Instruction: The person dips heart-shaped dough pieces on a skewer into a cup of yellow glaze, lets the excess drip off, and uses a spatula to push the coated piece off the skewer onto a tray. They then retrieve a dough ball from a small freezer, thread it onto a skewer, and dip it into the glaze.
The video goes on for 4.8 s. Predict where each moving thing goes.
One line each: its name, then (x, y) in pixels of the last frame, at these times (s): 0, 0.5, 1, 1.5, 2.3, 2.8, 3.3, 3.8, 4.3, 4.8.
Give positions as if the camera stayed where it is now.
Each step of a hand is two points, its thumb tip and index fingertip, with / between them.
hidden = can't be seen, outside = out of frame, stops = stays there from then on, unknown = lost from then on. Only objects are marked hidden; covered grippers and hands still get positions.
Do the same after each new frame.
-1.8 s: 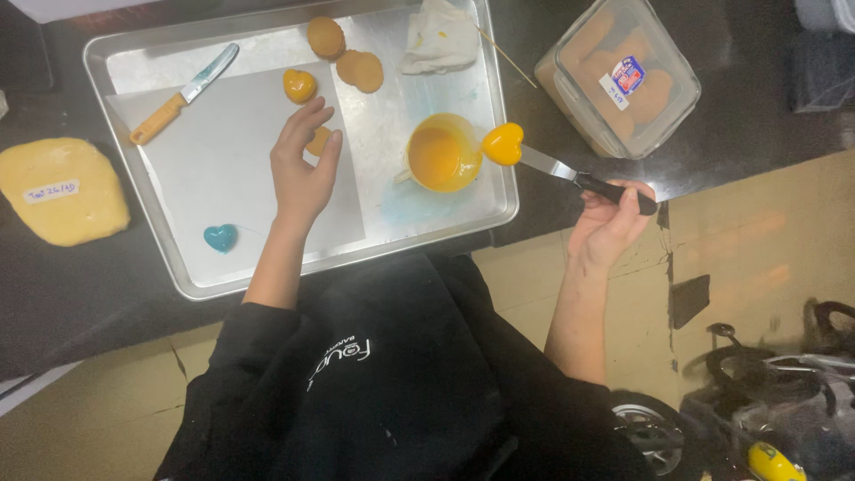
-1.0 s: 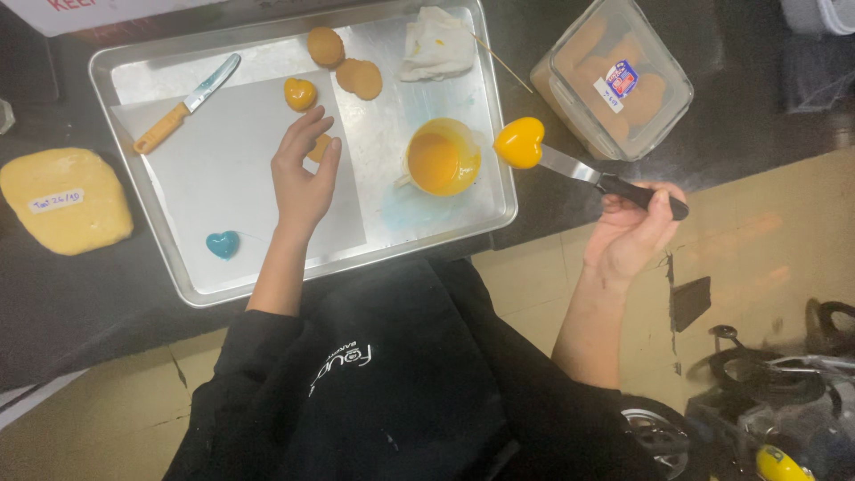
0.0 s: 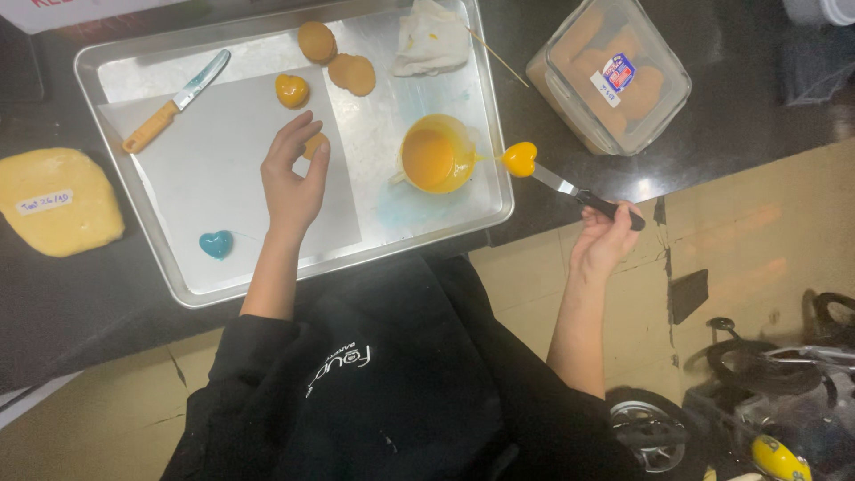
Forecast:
offset spatula with black handle: (583, 196) (620, 188) (596, 172) (598, 165) (583, 162) (589, 149) (609, 141) (619, 135) (624, 130) (633, 132)
yellow glazed heart: (520, 159) (539, 150) (512, 140) (512, 137) (452, 170) (442, 167) stops
round brown cookie: (315, 146) (315, 146) (315, 146) (350, 140) (416, 163) (414, 161) hidden hidden hidden hidden
left hand: (326, 147)/(321, 125) (309, 146)/(304, 127) (337, 165)/(308, 132) (363, 165)/(342, 129) (445, 201)/(438, 144) stops
right hand: (626, 207)/(625, 201) (680, 205)/(672, 196) (654, 181)/(646, 172) (659, 169)/(648, 164) (665, 149)/(653, 143) (668, 131)/(662, 127) (684, 127)/(687, 126) (697, 105)/(696, 111) (706, 109)/(703, 105) (727, 110)/(714, 107)

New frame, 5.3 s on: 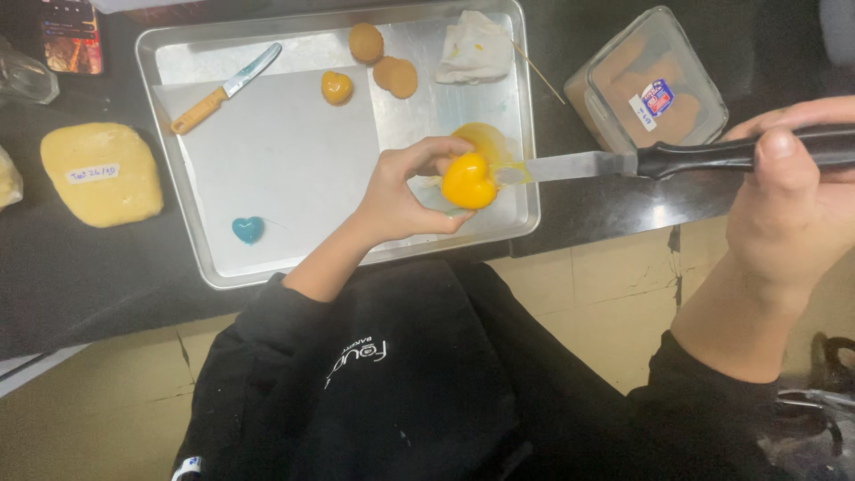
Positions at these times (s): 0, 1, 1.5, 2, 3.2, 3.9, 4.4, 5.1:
offset spatula with black handle: (671, 159) (673, 140) (684, 111) (684, 161) (495, 79) (476, 61) (476, 61) hidden
yellow glazed heart: (474, 189) (482, 203) (367, 143) (302, 97) (294, 90) (294, 90) (294, 90) hidden
right hand: (775, 149)/(759, 144) (810, 134)/(794, 119) (841, 134)/(777, 129) (780, 182)/(765, 168) (522, 105)/(523, 106) (547, 122)/(517, 102) (293, 169)/(277, 185) outside

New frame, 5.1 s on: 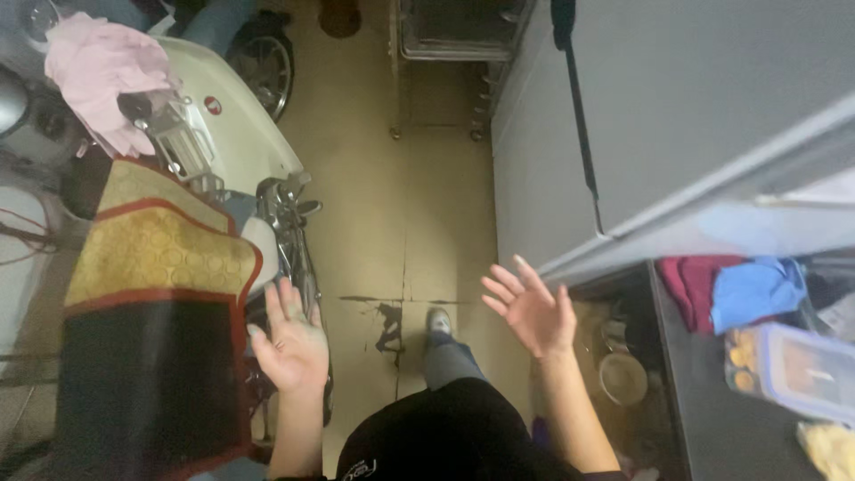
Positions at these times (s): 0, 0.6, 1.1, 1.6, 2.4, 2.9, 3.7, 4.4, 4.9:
left hand: (246, 328)/(273, 280) (255, 222)/(286, 215) (238, 44)/(213, 20) outside outside outside outside outside outside
right hand: (565, 288)/(517, 261) (418, 110)/(397, 118) (377, 74)/(373, 70) outside outside outside outside outside outside

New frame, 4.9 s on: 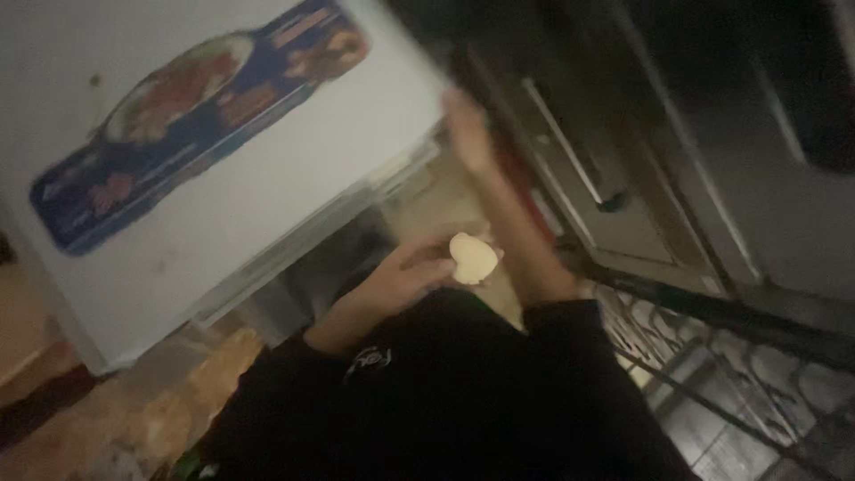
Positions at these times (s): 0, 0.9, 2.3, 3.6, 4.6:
white chest freezer lid: (214, 154) outside outside (157, 94) outside
white dough heart: (472, 258) outside outside hidden hidden
left hand: (447, 266)/(479, 231) outside outside (259, 189)/(257, 179) unknown
right hand: (443, 85)/(438, 73) outside outside (341, 264)/(341, 250) (112, 279)/(112, 269)

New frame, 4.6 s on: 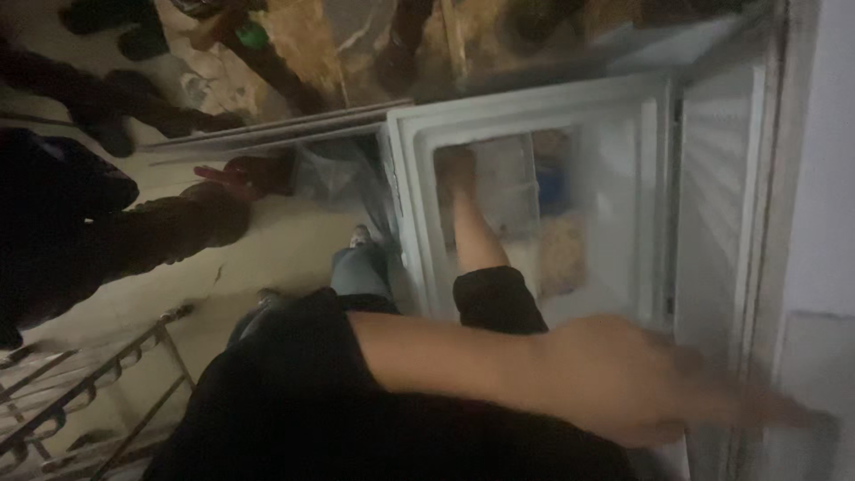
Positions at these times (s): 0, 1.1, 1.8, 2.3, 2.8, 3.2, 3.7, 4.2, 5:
white chest freezer lid: (741, 240) (537, 249) hidden hidden hidden hidden hidden hidden hidden
white dough heart: hidden (270, 291) outside outside outside outside outside outside outside
left hand: (682, 409)/(801, 409) (430, 293)/(454, 276) outside outside outside outside outside outside outside
right hand: (442, 138)/(449, 133) (234, 296)/(236, 281) outside outside outside outside outside outside outside

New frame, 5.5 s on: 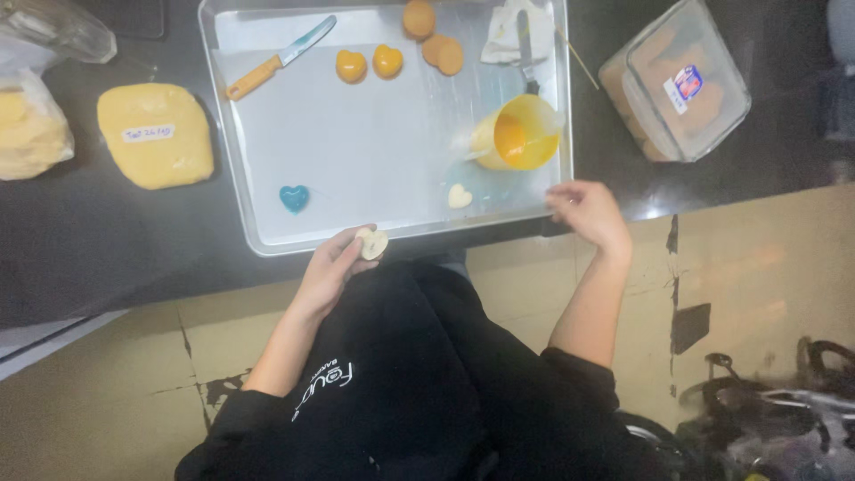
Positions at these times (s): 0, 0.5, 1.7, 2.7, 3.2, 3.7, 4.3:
wooden skewer: (581, 63) (570, 49) (546, 158) (704, 129) (774, 138) (799, 137) (775, 187)
plastic cup of yellow glaze: (518, 134) (518, 134) (518, 134) (518, 134) (523, 184) (495, 152) (497, 160)
white dough heart: (371, 242) (447, 189) (470, 133) (613, 97) (690, 84) (704, 74) (591, 176)
left hand: (357, 239)/(372, 227) (459, 208)/(434, 171) (476, 157)/(455, 115) (481, 178)/(466, 161) (484, 211)/(486, 193) (459, 201)/(444, 210) (447, 211)/(450, 205)
right hand: (547, 200)/(547, 193) (569, 78)/(576, 77) (573, 178)/(578, 169) (759, 149)/(731, 141) (827, 166)/(795, 150) (845, 167)/(815, 150) (818, 180)/(789, 168)

